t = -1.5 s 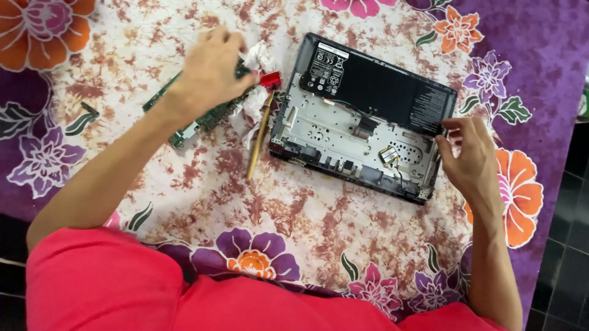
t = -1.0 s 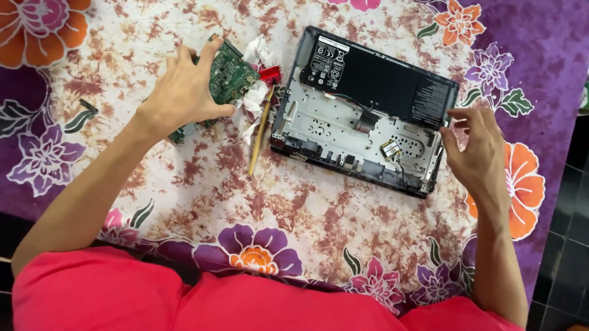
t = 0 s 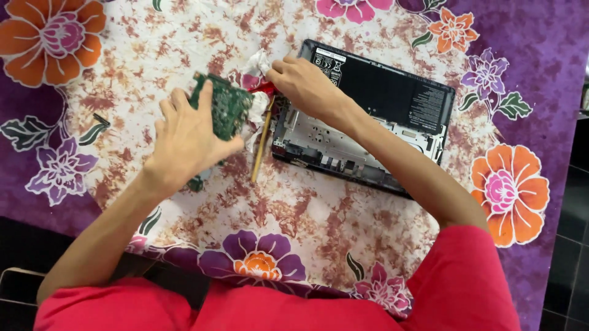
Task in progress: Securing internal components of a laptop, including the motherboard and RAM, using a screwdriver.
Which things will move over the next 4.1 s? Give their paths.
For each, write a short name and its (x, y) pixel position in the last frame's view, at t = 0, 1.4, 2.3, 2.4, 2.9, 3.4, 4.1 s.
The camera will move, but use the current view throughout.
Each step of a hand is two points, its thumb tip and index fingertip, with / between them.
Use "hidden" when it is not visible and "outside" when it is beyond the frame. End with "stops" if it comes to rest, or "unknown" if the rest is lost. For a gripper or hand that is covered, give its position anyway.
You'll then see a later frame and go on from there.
green laptop motherboard: (210, 127) (229, 124) stops
red-handled screwdriver: (262, 89) (365, 113) (377, 126) (377, 126) (373, 126) stops
left hand: (246, 136)/(206, 82) (374, 117)/(391, 111) (384, 139)/(389, 128) (386, 141)/(389, 130) (382, 141)/(386, 136) (386, 145)/(383, 147) (384, 147)/(385, 150)
right hand: (281, 81)/(276, 80) (372, 137)/(379, 124) (387, 113)/(414, 97) (386, 113)/(414, 96) (385, 116)/(410, 97) (377, 119)/(407, 92) (387, 117)/(410, 90)

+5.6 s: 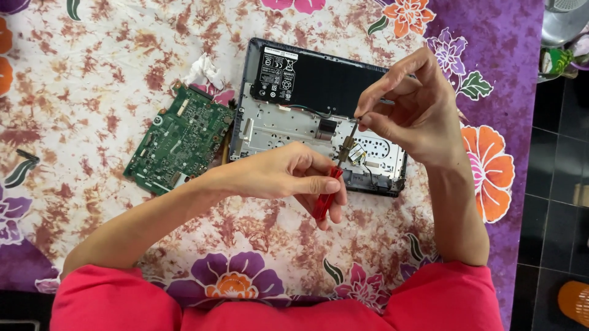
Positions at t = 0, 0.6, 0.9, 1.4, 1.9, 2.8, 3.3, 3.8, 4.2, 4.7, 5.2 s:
red-handled screwdriver: (335, 173) (330, 174) (329, 166) (313, 85) (335, 70) (257, 68) (253, 66) (254, 70) (256, 53) (261, 64) (261, 62)
left hand: (339, 188)/(341, 208) (328, 187)/(333, 211) (328, 178)/(332, 201) (324, 92)/(335, 114) (265, 65)/(278, 40) (281, 67)/(290, 40) (284, 63)/(288, 37) (261, 76)/(252, 44) (259, 67)/(264, 56) (266, 71)/(268, 70) (268, 73)/(267, 68)
right hand: (362, 119)/(395, 86) (364, 123)/(387, 111) (365, 119)/(382, 89) (324, 115)/(321, 105) (347, 49)/(349, 49) (256, 64)/(257, 62) (250, 61)/(259, 63) (242, 50)/(270, 61) (254, 58)/(247, 32) (248, 76)/(253, 62) (258, 73)/(249, 50)

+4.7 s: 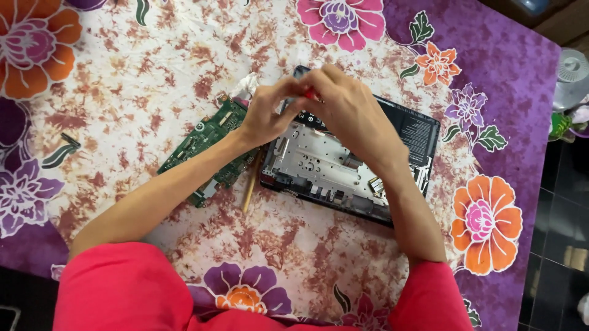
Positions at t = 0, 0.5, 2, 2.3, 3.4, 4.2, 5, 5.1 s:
right hand: (297, 103)/(304, 92) (306, 102)/(303, 81) (304, 101)/(313, 99) (296, 103)/(315, 101) (310, 101)/(316, 102) (300, 105)/(305, 89) (303, 100)/(305, 91) (303, 98)/(309, 88)

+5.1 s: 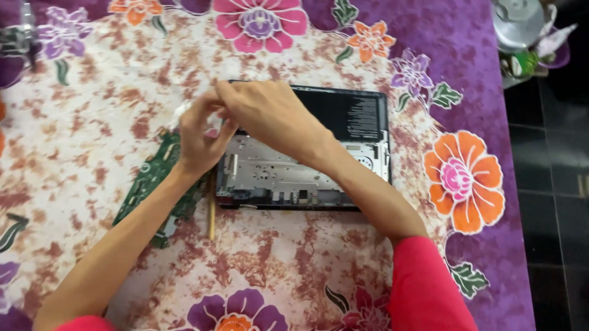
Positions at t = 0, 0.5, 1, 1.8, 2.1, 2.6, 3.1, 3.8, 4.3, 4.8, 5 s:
red-handled screwdriver: (221, 107) (219, 110) (228, 99) (316, 109) (319, 108) (311, 117) (314, 121) (318, 127) (305, 114) (307, 125) (308, 125)
left hand: (240, 114)/(236, 108) (237, 107)/(228, 109) (228, 110)/(234, 103) (312, 116)/(328, 107) (321, 118)/(325, 111) (316, 119)/(313, 110) (321, 127)/(315, 112) (331, 136)/(322, 126) (312, 121)/(307, 107) (314, 129)/(301, 118) (313, 131)/(301, 121)
right hand: (228, 112)/(229, 100) (219, 113)/(221, 100) (220, 122)/(221, 85) (343, 144)/(366, 100) (353, 142)/(380, 101) (338, 146)/(363, 110) (341, 141)/(358, 118) (343, 140)/(365, 113) (359, 123)/(385, 92) (356, 115)/(367, 95) (356, 115)/(367, 96)

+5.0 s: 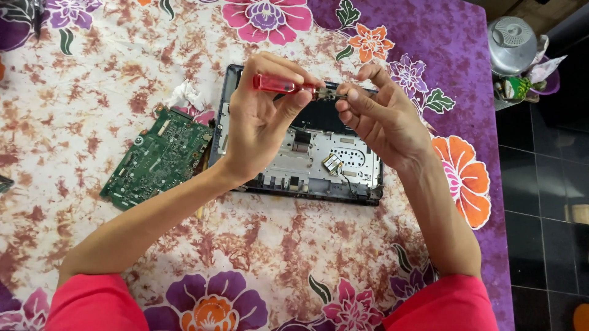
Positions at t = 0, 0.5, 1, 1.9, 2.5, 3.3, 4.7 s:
red-handled screwdriver: (302, 88) (305, 95) (305, 88) (413, 113) (399, 115) (396, 107) (396, 116)
left hand: (307, 95)/(296, 84) (308, 99)/(302, 90) (308, 93)/(302, 81) (365, 133)/(380, 121) (364, 133)/(378, 122) (404, 126)/(406, 95) (399, 130)/(403, 119)
right hand: (350, 95)/(362, 78) (350, 95)/(362, 78) (365, 81)/(380, 64) (412, 106)/(415, 104) (395, 112)/(398, 110) (381, 107)/(414, 123) (397, 112)/(406, 114)

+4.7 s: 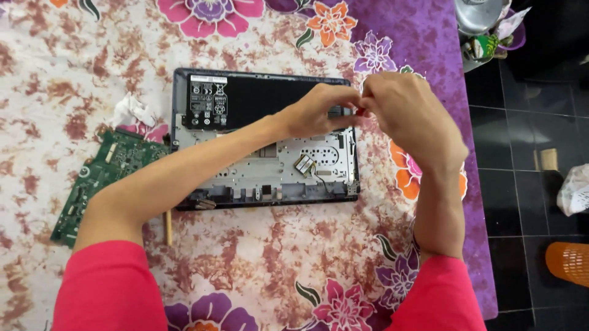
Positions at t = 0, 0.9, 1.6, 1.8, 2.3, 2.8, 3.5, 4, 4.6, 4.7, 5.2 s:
red-handled screwdriver: (362, 109) (363, 112) (365, 108) (361, 111) (362, 113) (359, 108) (339, 95) (252, 96) (245, 100) stops
left hand: (367, 124)/(369, 112) (363, 124)/(369, 114) (366, 120)/(368, 116) (364, 121)/(364, 113) (364, 122)/(361, 115) (365, 124)/(362, 120) (340, 99)/(339, 97) (251, 105)/(249, 86) (147, 186)/(111, 117) (153, 199)/(114, 136) (161, 188)/(107, 128)
right hand: (363, 105)/(372, 105) (364, 106)/(374, 112) (362, 117)/(367, 108) (360, 110)/(376, 114) (363, 107)/(380, 110) (364, 110)/(372, 109) (373, 99)/(371, 90) (287, 140)/(277, 127) (250, 151)/(260, 142) (223, 193)/(217, 167) (158, 255)/(165, 251)

